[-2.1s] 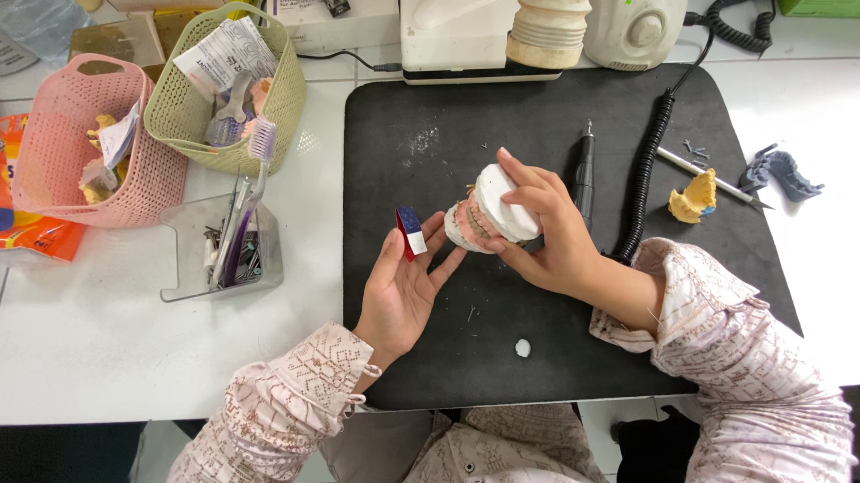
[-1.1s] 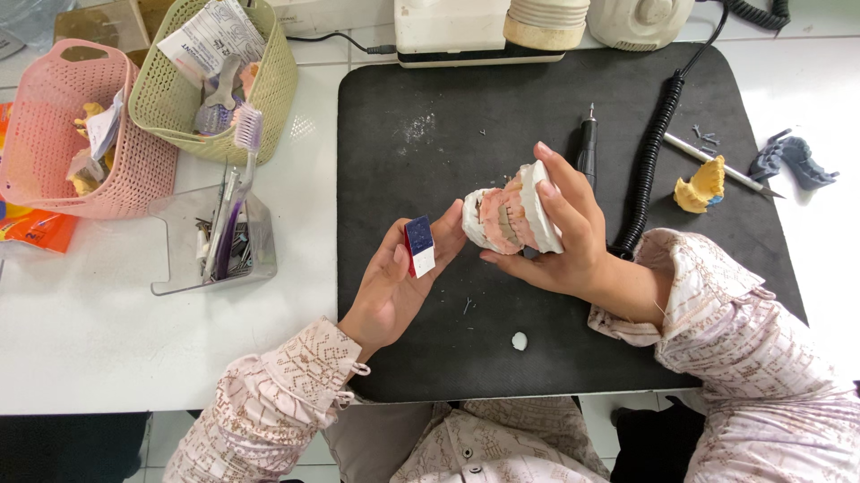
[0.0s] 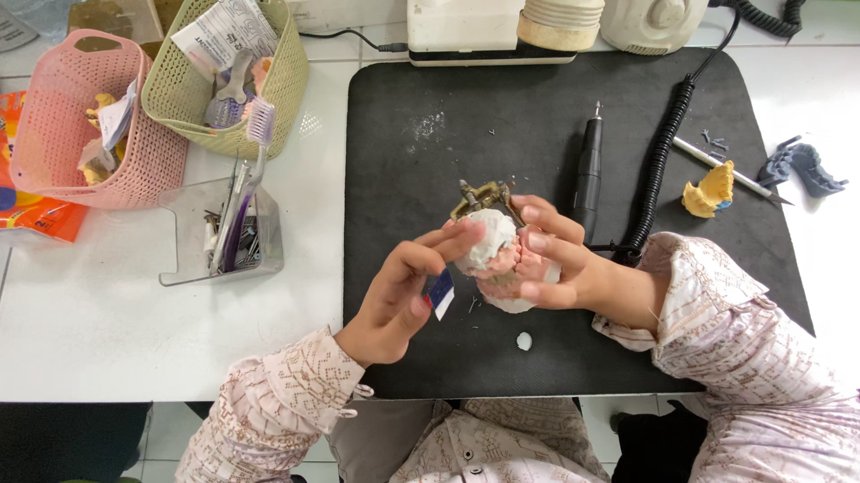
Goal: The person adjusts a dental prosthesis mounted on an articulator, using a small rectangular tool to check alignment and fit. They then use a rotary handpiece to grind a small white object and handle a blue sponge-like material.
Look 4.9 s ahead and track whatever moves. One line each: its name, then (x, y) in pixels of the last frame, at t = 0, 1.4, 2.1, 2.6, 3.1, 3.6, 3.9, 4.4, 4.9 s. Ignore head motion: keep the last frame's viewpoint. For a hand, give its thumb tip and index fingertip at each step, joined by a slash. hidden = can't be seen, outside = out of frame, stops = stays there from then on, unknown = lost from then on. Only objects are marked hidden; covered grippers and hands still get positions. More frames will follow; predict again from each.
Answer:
dental model on articulator: (499, 255) (486, 213) (478, 217) (479, 211) (482, 212) (490, 202) (491, 206) (485, 213) (485, 213)
blue, white and red articulating paper: (439, 293) (428, 225) (431, 220) (432, 221) (437, 225) (450, 241) (449, 243) stops
left hand: (424, 300)/(441, 277) (411, 229)/(442, 225) (414, 218)/(458, 216) (416, 216)/(461, 209) (419, 220)/(459, 214) (429, 237)/(454, 236) (428, 238)/(451, 238) (427, 240)/(465, 217) (430, 245)/(451, 249)
right hand: (483, 278)/(525, 289) (487, 251)/(505, 206) (490, 258)/(507, 201) (492, 252)/(489, 203) (528, 244)/(490, 190) (519, 231)/(523, 197) (518, 232)/(515, 193) (508, 251)/(505, 212) (506, 254)/(503, 221)

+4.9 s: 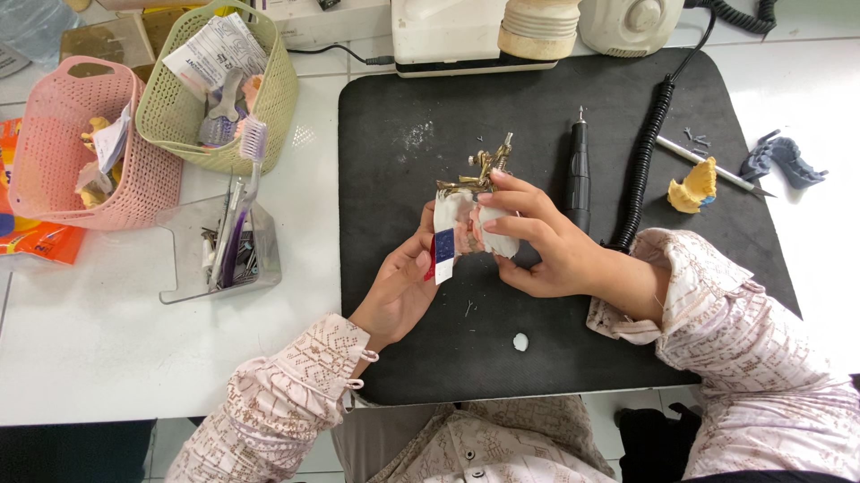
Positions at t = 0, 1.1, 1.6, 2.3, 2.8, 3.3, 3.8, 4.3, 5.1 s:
blue, white and red articulating paper: (442, 255) (448, 238) (446, 239) (446, 239) (442, 243) (444, 249) (444, 243) (438, 238) (438, 239)
left hand: (423, 252)/(443, 254) (430, 232)/(461, 236) (429, 233)/(463, 236) (427, 233)/(460, 236) (424, 238)/(460, 239) (426, 241)/(458, 242) (426, 239)/(458, 238) (423, 235)/(449, 236) (421, 236)/(446, 238)
right hand: (498, 258)/(492, 225) (493, 239)/(492, 202) (493, 238)/(492, 200) (492, 238)/(487, 205) (490, 241)/(484, 207) (490, 248)/(498, 197) (496, 237)/(508, 188) (492, 247)/(497, 202) (483, 268)/(487, 190)

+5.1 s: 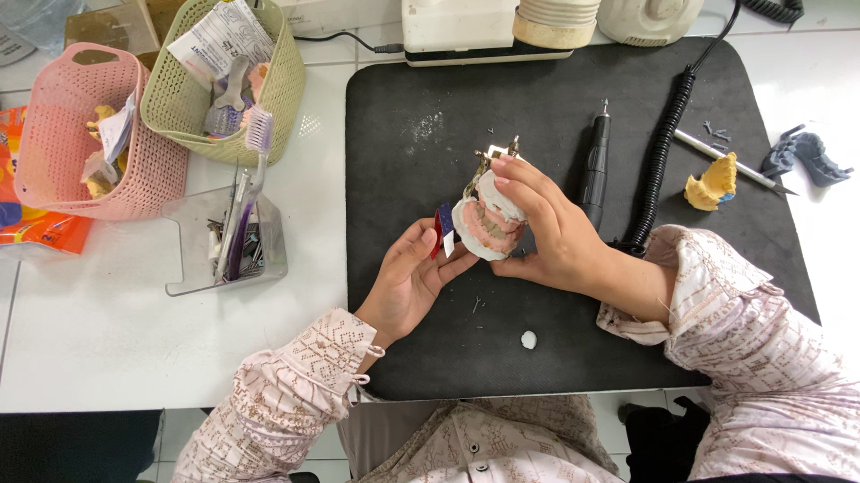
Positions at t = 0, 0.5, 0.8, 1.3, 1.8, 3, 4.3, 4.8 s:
blue, white and red articulating paper: (445, 229) (445, 227) (447, 229) (453, 227) (453, 227) (447, 227) (447, 224) (432, 211)
left hand: (428, 226)/(453, 228) (428, 223)/(452, 225) (430, 225)/(457, 227) (436, 226)/(457, 232) (438, 224)/(459, 232) (432, 224)/(453, 228) (431, 224)/(453, 223) (438, 224)/(418, 176)
right hand: (491, 259)/(497, 180) (492, 261)/(497, 180) (525, 210)/(505, 178) (509, 218)/(493, 188) (517, 208)/(500, 177) (481, 267)/(487, 185) (491, 242)/(508, 154) (493, 245)/(509, 158)

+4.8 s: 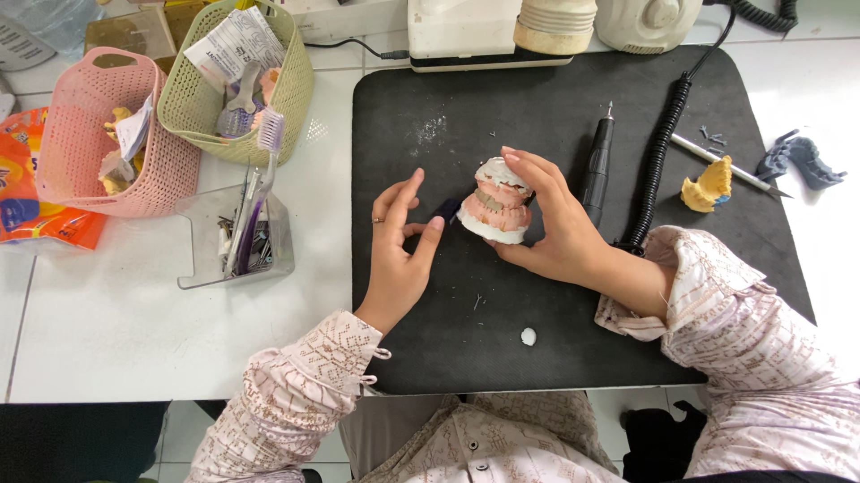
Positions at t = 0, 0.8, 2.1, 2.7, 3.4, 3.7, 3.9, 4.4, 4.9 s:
dental model on articulator: (496, 201) (497, 212) (496, 265) (503, 277) (510, 274) (512, 261) (510, 259) (504, 275) (511, 269)
left hand: (441, 222)/(422, 175) (463, 252)/(443, 200) (501, 275)/(482, 218) (502, 285)/(490, 231) (505, 298)/(496, 220) (515, 318)/(487, 217) (513, 316)/(485, 215) (514, 327)/(489, 225) (517, 326)/(456, 203)
right hand: (494, 243)/(511, 158) (494, 249)/(507, 173) (487, 299)/(523, 212) (490, 296)/(530, 230) (497, 298)/(535, 235) (514, 321)/(533, 217) (513, 315)/(532, 212) (509, 321)/(524, 224) (503, 322)/(544, 222)

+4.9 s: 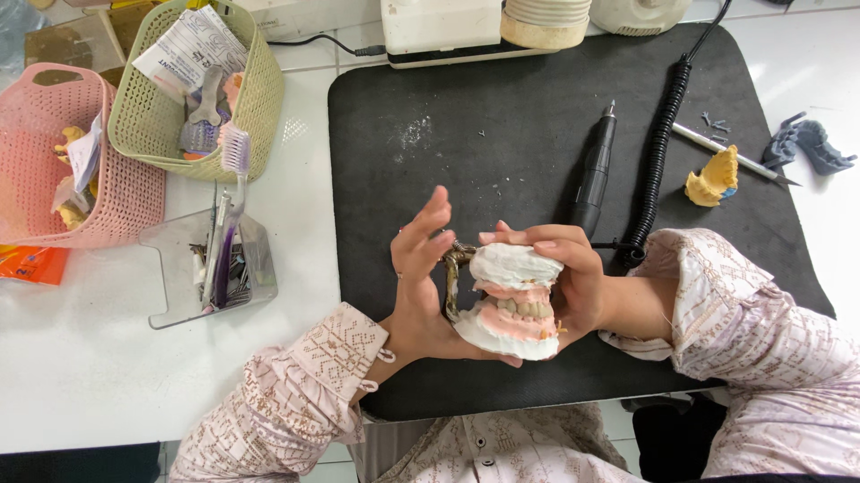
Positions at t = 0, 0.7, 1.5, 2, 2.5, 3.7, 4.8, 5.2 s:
dental model on articulator: (511, 301) (505, 302) (504, 303) (502, 283) (506, 304) (502, 297) (505, 271) (507, 277)
left hand: (521, 364)/(444, 235) (529, 361)/(488, 249) (528, 363)/(488, 253) (521, 341)/(479, 234) (523, 364)/(488, 252) (520, 351)/(481, 246) (511, 336)/(481, 250) (514, 339)/(479, 254)
right hand: (505, 351)/(544, 246) (493, 346)/(530, 246) (492, 345)/(530, 250) (507, 334)/(523, 226) (497, 346)/(532, 250) (520, 359)/(525, 243) (502, 316)/(513, 224) (500, 323)/(515, 243)

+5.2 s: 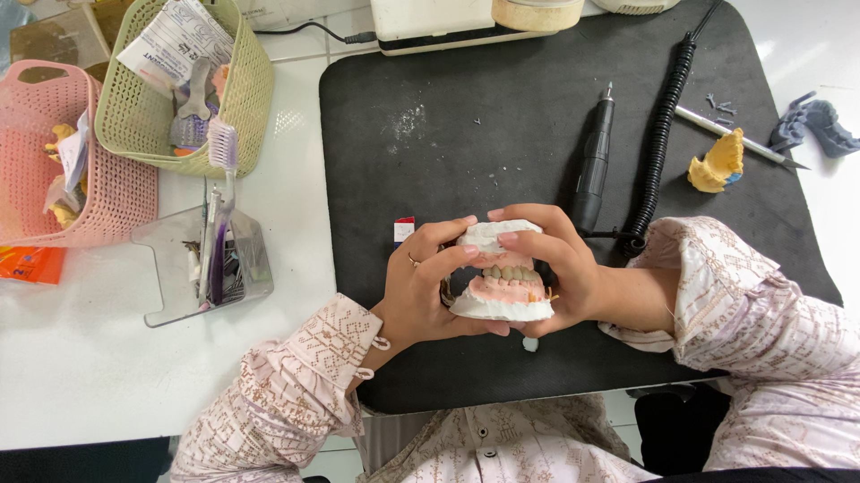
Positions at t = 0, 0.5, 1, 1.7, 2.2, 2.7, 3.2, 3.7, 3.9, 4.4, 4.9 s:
dental model on articulator: (503, 271) (504, 278) (505, 281) (508, 297) (511, 310) (514, 322) (516, 324) (518, 328) stops
left hand: (511, 333)/(473, 248) (514, 342)/(477, 254) (517, 342)/(476, 256) (519, 362)/(481, 279) (513, 353)/(486, 296) (503, 343)/(489, 314) (506, 323)/(488, 317) (501, 314)/(489, 328) (504, 314)/(490, 332) (508, 317)/(496, 339) (503, 315)/(491, 332)
right hand: (497, 318)/(510, 236) (501, 322)/(516, 237) (504, 334)/(514, 240) (495, 342)/(520, 254) (506, 360)/(522, 283) (503, 341)/(534, 305) (507, 341)/(537, 308) (518, 341)/(540, 314) (508, 339)/(543, 322) (514, 342)/(547, 326) (506, 336)/(544, 319)

